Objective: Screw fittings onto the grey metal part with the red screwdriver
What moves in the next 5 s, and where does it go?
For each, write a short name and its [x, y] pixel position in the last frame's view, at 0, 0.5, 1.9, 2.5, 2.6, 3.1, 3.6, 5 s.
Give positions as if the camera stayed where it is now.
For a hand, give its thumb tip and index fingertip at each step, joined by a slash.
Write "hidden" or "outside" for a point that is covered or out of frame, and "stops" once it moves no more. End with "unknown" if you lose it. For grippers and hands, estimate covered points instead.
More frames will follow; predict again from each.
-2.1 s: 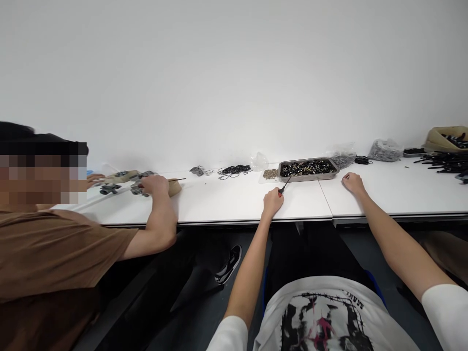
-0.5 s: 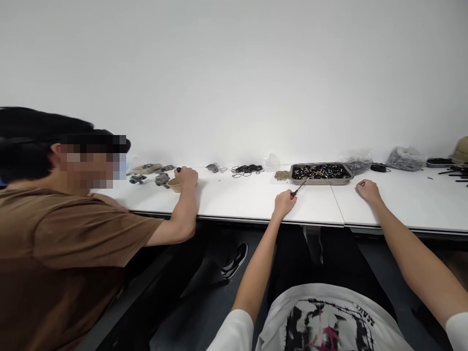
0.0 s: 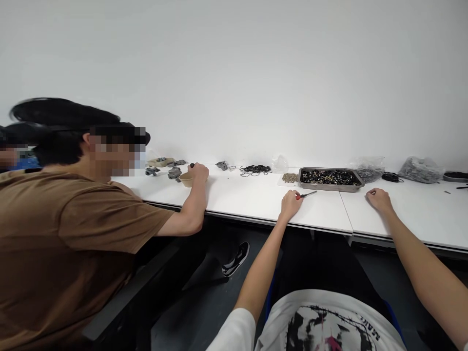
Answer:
red screwdriver: [302, 196] [300, 191] [297, 195] [288, 190] [290, 193] [290, 193] [293, 192] [279, 186]
left hand: [301, 197]/[300, 196] [300, 192]/[302, 190] [294, 196]/[293, 195] [286, 192]/[287, 193] [287, 194]/[289, 197] [288, 197]/[290, 199] [289, 197]/[291, 198] [280, 187]/[280, 186]

